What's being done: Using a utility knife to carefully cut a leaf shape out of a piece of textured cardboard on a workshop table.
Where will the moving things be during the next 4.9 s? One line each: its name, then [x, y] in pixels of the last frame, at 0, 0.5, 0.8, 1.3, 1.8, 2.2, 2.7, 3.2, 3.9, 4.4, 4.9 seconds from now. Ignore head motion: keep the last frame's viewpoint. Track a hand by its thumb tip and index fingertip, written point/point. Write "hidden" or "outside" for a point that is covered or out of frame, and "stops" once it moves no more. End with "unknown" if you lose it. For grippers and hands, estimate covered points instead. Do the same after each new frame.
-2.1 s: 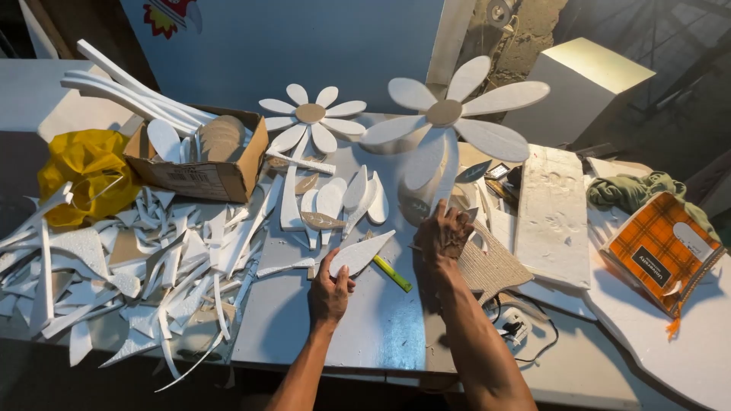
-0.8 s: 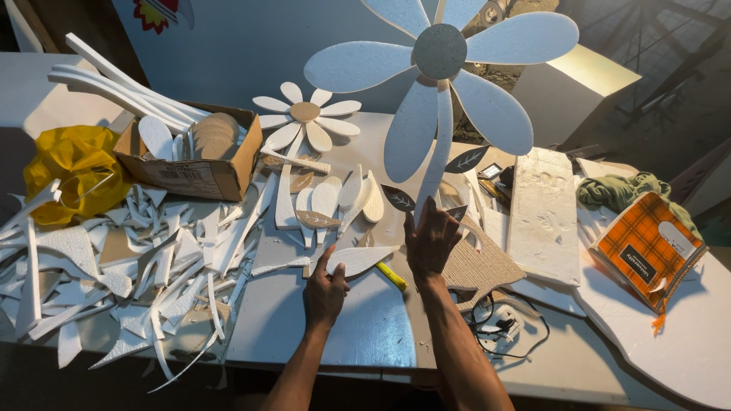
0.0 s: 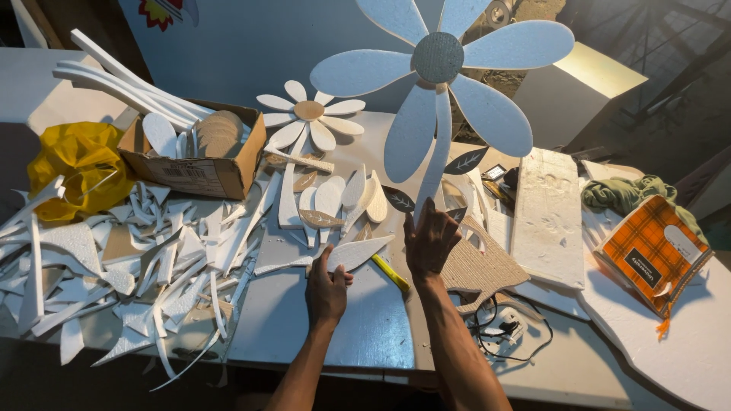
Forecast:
large white foam flower with stem: [439, 80] [437, 84] [441, 114] [451, 139] [430, 145] [424, 146] stops
white foam leaf: [356, 255] [355, 253] [353, 253] [354, 252] [354, 251] [354, 250] [354, 263] [359, 273] [356, 273] [346, 264] [338, 261]
left hand: [338, 267]/[330, 248] [337, 270]/[333, 253] [338, 266]/[334, 252] [338, 266]/[335, 251] [338, 266]/[335, 252] [334, 264]/[331, 251] [323, 262]/[330, 254] [335, 261]/[325, 252] [350, 268]/[338, 260] [329, 262]/[320, 257] [325, 261]/[312, 259]
right hand: [409, 215]/[427, 201] [404, 217]/[424, 204] [407, 220]/[425, 206] [420, 222]/[438, 209] [406, 220]/[421, 213] [395, 221]/[410, 216] [387, 249]/[401, 235] [391, 284]/[390, 276] [393, 288]/[392, 277] [399, 273]/[402, 264] [399, 284]/[401, 286]

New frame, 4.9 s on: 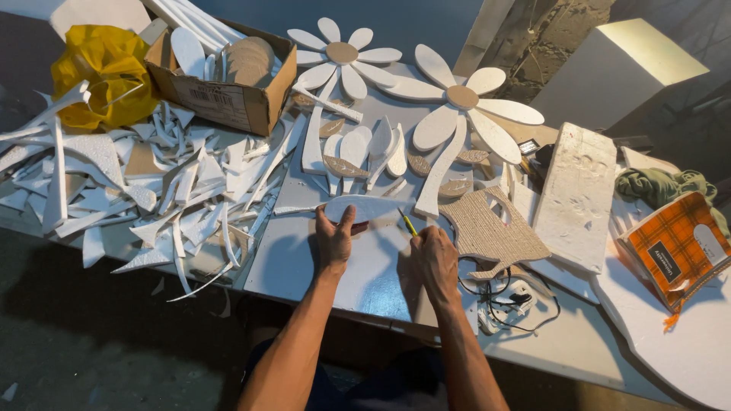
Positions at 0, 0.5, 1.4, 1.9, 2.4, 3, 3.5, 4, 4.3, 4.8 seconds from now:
white foam leaf: [361, 209] [371, 202] [366, 203] [365, 204] [372, 216] [332, 125] [321, 129] stops
yellow-green utility knife: [410, 226] [404, 198] [395, 204] [393, 203] [417, 218] [428, 221] [446, 218] [447, 218] [417, 221] [425, 220]
textured cardboard sheet: [493, 229] [493, 229] [493, 229] [493, 229] [493, 229] [493, 229] [493, 229] [493, 229] [505, 231] [517, 229]
small brown veined cardboard leaf: [392, 187] [392, 187] [392, 187] [392, 187] [392, 187] [392, 187] [387, 199] [362, 161] [348, 141] [348, 141]
left hand: [349, 206]/[335, 203] [373, 216]/[359, 205] [367, 215]/[357, 193] [368, 216]/[356, 194] [369, 224]/[372, 207] [348, 138]/[319, 127] [376, 206]/[377, 199] [388, 166]/[392, 154] [478, 239]/[461, 215] [492, 254]/[483, 238]
right hand: [418, 241]/[419, 243] [394, 203]/[383, 205] [397, 223]/[394, 214] [397, 224]/[392, 213] [413, 226]/[409, 227] [412, 227]/[406, 226] [425, 228]/[418, 226] [426, 227]/[415, 224] [405, 230]/[394, 233] [408, 230]/[399, 230]

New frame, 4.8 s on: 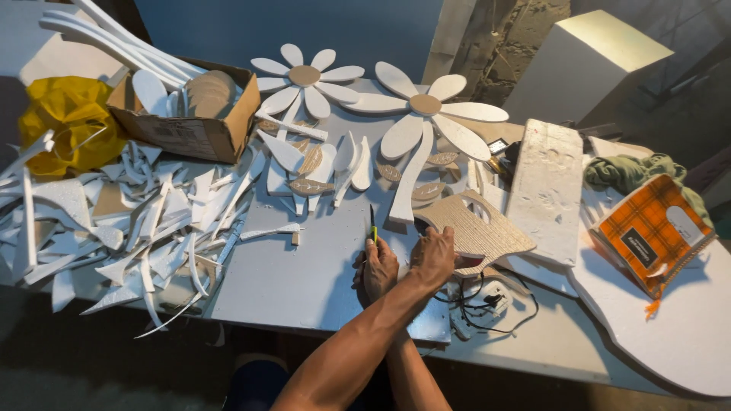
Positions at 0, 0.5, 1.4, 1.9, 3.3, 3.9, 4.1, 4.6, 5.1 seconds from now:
yellow-green utility knife: [373, 232] [391, 237] [426, 247] [425, 232] [337, 210] [342, 215] [338, 214] [340, 221] [341, 229]
textured cardboard sheet: [474, 229] [448, 262] [364, 248] [353, 247] [352, 245] [353, 246] [351, 244] [349, 242] [346, 239]
left hand: [458, 257]/[449, 242] [407, 262]/[404, 238] [328, 252]/[334, 234] [334, 222]/[333, 226] [326, 223]/[330, 228] [329, 226]/[332, 228] [327, 225]/[329, 228] stops
right hand: [369, 243]/[362, 243] [385, 236]/[375, 247] [420, 251]/[420, 255] [415, 239]/[415, 244] [347, 213]/[351, 220] [351, 219]/[354, 227] [345, 219]/[348, 227] [347, 225]/[352, 240] [347, 236]/[351, 248]

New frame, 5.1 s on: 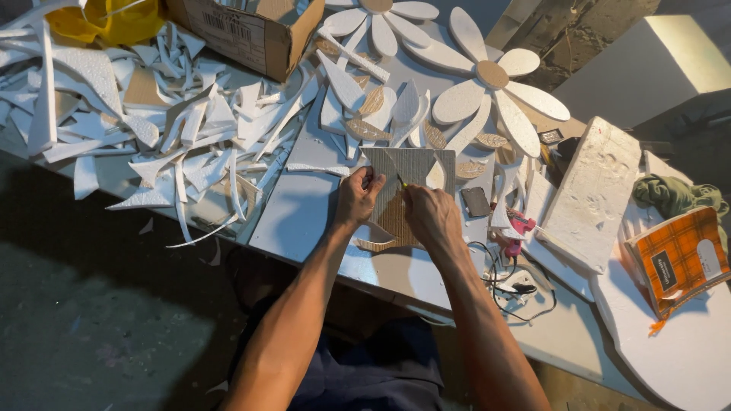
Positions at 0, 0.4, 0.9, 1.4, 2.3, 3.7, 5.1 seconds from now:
yellow-green utility knife: [404, 186] [400, 195] [394, 199] [389, 202] [382, 214] [423, 219] [375, 176]
leaf-shaped textured cardboard cutout: hidden hidden hidden hidden hidden [368, 186] [353, 191]
left hand: [385, 176]/[380, 182] [384, 176]/[378, 185] [377, 171]/[372, 184] [373, 170]/[367, 182] [372, 169]/[367, 180] [363, 184]/[351, 184] [359, 185]/[359, 187]
right hand: [410, 195]/[409, 208] [402, 203]/[399, 212] [397, 204]/[396, 208] [393, 210]/[390, 215] [384, 224]/[383, 229] [404, 213]/[412, 210] [384, 191]/[383, 187]

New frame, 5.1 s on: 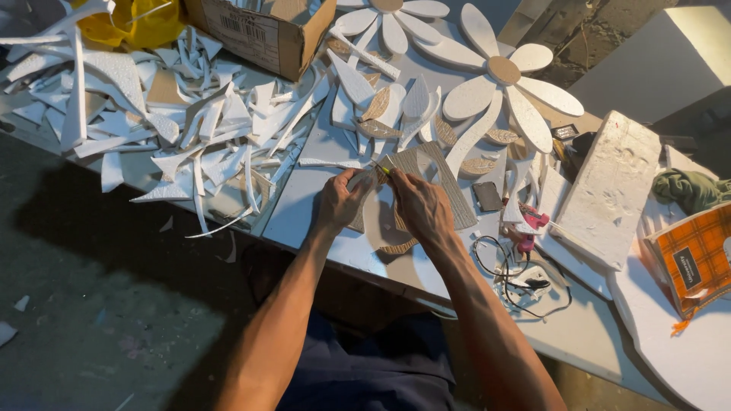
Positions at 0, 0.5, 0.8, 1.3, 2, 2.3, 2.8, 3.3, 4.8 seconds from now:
yellow-green utility knife: [385, 170] [392, 177] [435, 169] [448, 144] [372, 174] [365, 176] [367, 178] [372, 184] [373, 191]
leaf-shaped textured cardboard cutout: [363, 185] [361, 178] [354, 172] [366, 187] [361, 185] [358, 185] [358, 187] [361, 187] [360, 173]
left hand: [369, 178]/[369, 181] [356, 167]/[358, 166] [350, 163]/[354, 159] [361, 177]/[353, 162] [355, 180]/[347, 166] [355, 181]/[347, 166] [355, 180]/[351, 165] [355, 180]/[351, 167] [359, 185]/[352, 170]
right hand: [394, 185]/[393, 181] [407, 193]/[405, 188] [437, 187]/[438, 179] [441, 155]/[444, 150] [376, 192]/[373, 176] [370, 192]/[367, 181] [379, 195]/[373, 189] [381, 198]/[377, 189] [377, 208]/[374, 199]

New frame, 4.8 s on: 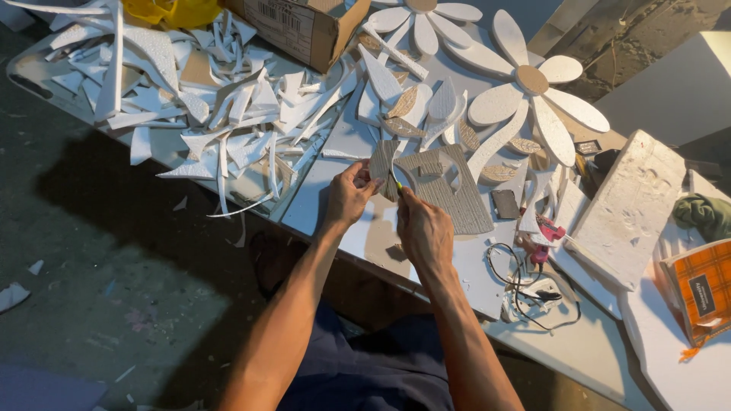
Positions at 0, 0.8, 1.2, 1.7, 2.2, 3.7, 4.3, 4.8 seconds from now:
yellow-green utility knife: [399, 186] [394, 194] [392, 198] [390, 205] [413, 219] [400, 190] hidden hidden
right hand: [402, 203]/[399, 194] [396, 208]/[393, 201] [395, 212]/[392, 204] [393, 220]/[391, 213] [413, 234]/[410, 228] [399, 189]/[400, 182] [381, 191]/[383, 182] [382, 196]/[382, 191]

